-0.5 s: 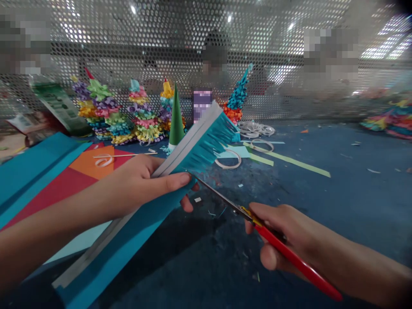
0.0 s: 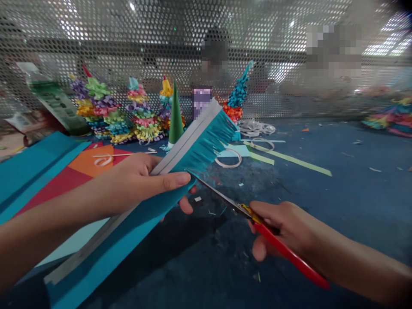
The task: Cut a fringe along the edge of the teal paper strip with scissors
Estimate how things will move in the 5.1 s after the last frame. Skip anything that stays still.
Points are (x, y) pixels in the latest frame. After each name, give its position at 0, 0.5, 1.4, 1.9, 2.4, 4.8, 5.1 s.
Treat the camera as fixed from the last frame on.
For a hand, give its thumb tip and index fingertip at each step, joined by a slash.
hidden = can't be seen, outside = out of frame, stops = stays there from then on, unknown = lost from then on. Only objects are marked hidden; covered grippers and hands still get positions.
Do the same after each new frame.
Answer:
scissors with red and yellow handles: (255, 221) (254, 222) (250, 224) (253, 225) (250, 219) (250, 201) (250, 201)
left hand: (198, 182)/(185, 200) (197, 181)/(190, 194) (200, 191)/(197, 206) (198, 191)/(196, 207) (195, 185)/(192, 205) (182, 171)/(178, 182) (182, 170)/(178, 181)
right hand: (245, 240)/(257, 239) (244, 255)/(256, 244) (250, 242)/(256, 245) (245, 254)/(260, 247) (243, 236)/(255, 234) unknown

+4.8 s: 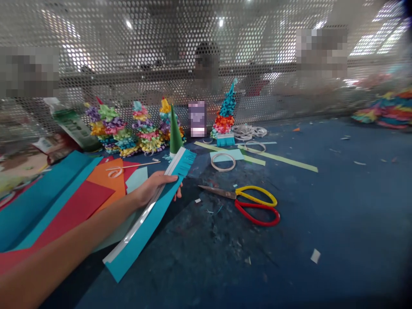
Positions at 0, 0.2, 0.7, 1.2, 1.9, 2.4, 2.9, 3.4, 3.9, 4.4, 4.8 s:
teal paper strip with white tape edge: (153, 211) (155, 211) (155, 213) (158, 211) (164, 221) (161, 212) (161, 207) (164, 215) stops
scissors with red and yellow handles: (241, 199) (241, 199) (241, 199) (241, 199) (245, 181) (249, 197) (248, 206) (246, 214) (245, 214) stops
left hand: (183, 177)/(181, 186) (184, 176)/(181, 186) (183, 175)/(181, 186) (187, 176)/(184, 187) (196, 190)/(192, 182) (189, 180)/(187, 187) (188, 182)/(186, 187) (191, 189)/(189, 199) (191, 191)/(189, 202) (190, 190)/(189, 201) (189, 194)/(190, 204)

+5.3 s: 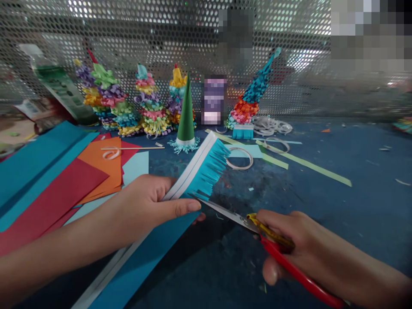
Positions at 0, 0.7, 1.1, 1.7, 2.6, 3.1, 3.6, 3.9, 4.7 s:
scissors with red and yellow handles: (263, 237) (264, 243) (261, 243) (259, 241) (261, 245) (260, 246) (260, 244) (261, 245) (263, 250)
left hand: (200, 203)/(194, 213) (201, 205)/(201, 216) (198, 206)/(195, 219) (202, 208)/(197, 221) (201, 207)/(199, 220) (206, 208)/(198, 220) (203, 203)/(199, 216) (206, 208)/(203, 219) (197, 205)/(196, 218)
right hand: (260, 255)/(266, 260) (259, 275)/(268, 264) (248, 278)/(268, 266) (255, 266)/(264, 265) (253, 290)/(263, 274) (253, 271)/(259, 269) (258, 271)/(266, 269) (260, 271)/(265, 270) (259, 287)/(267, 276)

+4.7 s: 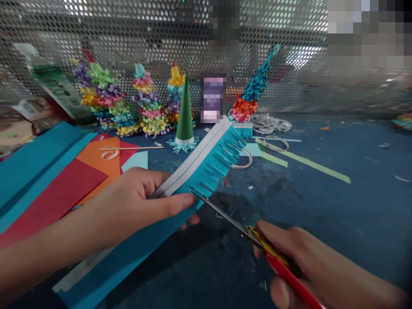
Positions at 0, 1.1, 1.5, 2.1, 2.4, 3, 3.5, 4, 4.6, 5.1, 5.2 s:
left hand: (196, 203)/(195, 216) (196, 200)/(190, 218) (201, 202)/(195, 217) (202, 206)/(197, 219) (199, 203)/(195, 217) (197, 202)/(193, 217) (198, 201)/(195, 214) (202, 202)/(200, 216) (197, 194)/(189, 210) (194, 198)/(191, 211) (195, 199)/(193, 212)
right hand: (259, 284)/(267, 273) (259, 275)/(263, 272) (262, 274)/(263, 270) (257, 268)/(260, 265) (250, 287)/(263, 270) (245, 282)/(263, 271) (255, 266)/(259, 266) (257, 274)/(259, 268) (246, 290)/(266, 271) (254, 267)/(258, 266) (255, 267)/(259, 266)

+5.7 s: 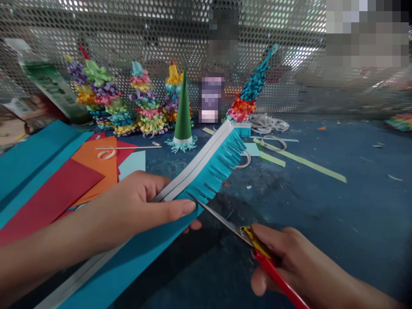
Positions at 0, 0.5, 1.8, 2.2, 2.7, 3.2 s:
teal paper strip with white tape edge: (157, 230) (163, 222) (157, 232) (158, 222) (157, 223) (156, 228)
left hand: (199, 209)/(198, 220) (196, 200)/(190, 215) (199, 210)/(199, 219) (193, 198)/(190, 211) (196, 199)/(190, 214) (200, 206)/(196, 217)
right hand: (251, 272)/(255, 269) (243, 288)/(264, 267) (254, 270)/(256, 265) (252, 282)/(262, 267) (253, 268)/(260, 267) (254, 274)/(259, 270)

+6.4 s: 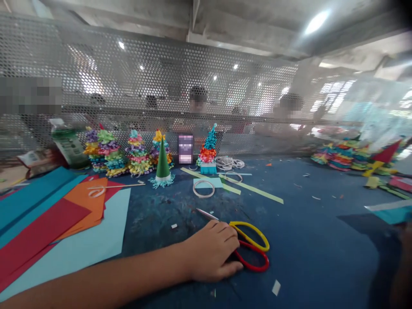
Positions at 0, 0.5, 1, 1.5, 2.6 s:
scissors with red and yellow handles: (239, 239) (207, 252) (205, 253) (199, 241) (208, 209)
left hand: (245, 272)/(238, 251) (195, 265)/(209, 259) outside/(214, 280) (190, 220)/(194, 221) unknown

